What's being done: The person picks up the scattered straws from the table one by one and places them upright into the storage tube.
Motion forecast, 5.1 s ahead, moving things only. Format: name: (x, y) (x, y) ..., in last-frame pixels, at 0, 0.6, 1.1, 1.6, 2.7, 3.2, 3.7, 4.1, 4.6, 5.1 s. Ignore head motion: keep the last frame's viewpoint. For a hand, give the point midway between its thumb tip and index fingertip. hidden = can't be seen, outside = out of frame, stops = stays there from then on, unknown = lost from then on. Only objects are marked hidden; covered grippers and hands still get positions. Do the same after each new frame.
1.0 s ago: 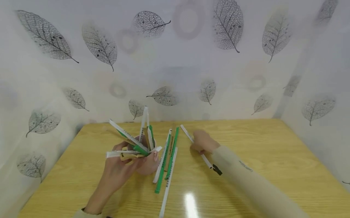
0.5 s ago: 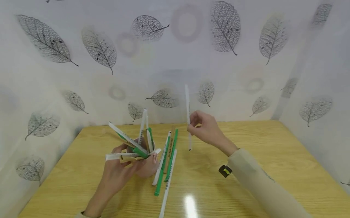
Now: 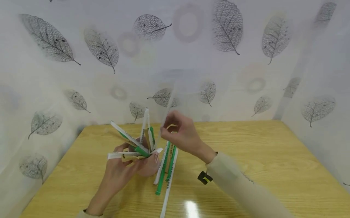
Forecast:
white wrapped straw: (168, 111) (149, 136) (144, 130) stops
white wrapped straw: (170, 182) (170, 182) (170, 182) (170, 182) (190, 157) (165, 120) (154, 134) (152, 138) (151, 133) (151, 133)
right hand: (163, 128) (153, 144) (149, 135) (177, 150) (182, 128) (180, 99) (154, 121) (153, 129) (173, 126) (173, 145)

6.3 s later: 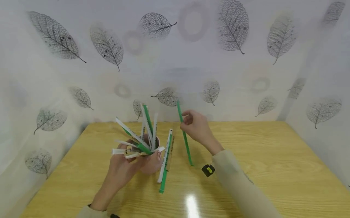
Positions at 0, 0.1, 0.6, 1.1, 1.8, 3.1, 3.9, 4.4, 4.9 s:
green wrapped straw: (185, 134) (179, 123) (162, 116) (154, 129) (153, 126) stops
brown wrapped straw: (171, 154) (171, 154) (171, 154) (172, 151) (173, 149) (200, 153) (191, 113) (160, 119) (151, 136)
right hand: (182, 121) (178, 113) (163, 110) (154, 130) (173, 136) (195, 147) (187, 119) (156, 129) (153, 147)

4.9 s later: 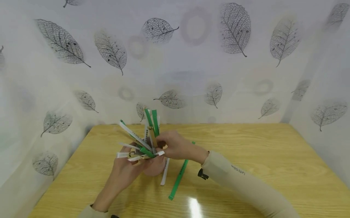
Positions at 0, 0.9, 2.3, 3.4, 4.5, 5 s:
green wrapped straw: (183, 170) (182, 171) (188, 124) hidden (157, 138) (157, 138)
right hand: (156, 150) (191, 153) (189, 110) unknown

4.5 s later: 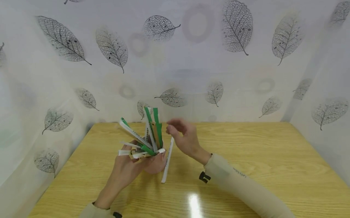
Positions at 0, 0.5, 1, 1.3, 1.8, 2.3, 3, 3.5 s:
white wrapped straw: (169, 157) (169, 157) (183, 156) (182, 151) (180, 121) (180, 113) (165, 129) (161, 134)
right hand: (168, 126) (173, 142) (175, 141) (177, 137) (181, 110) (184, 106) (165, 129) (161, 140)

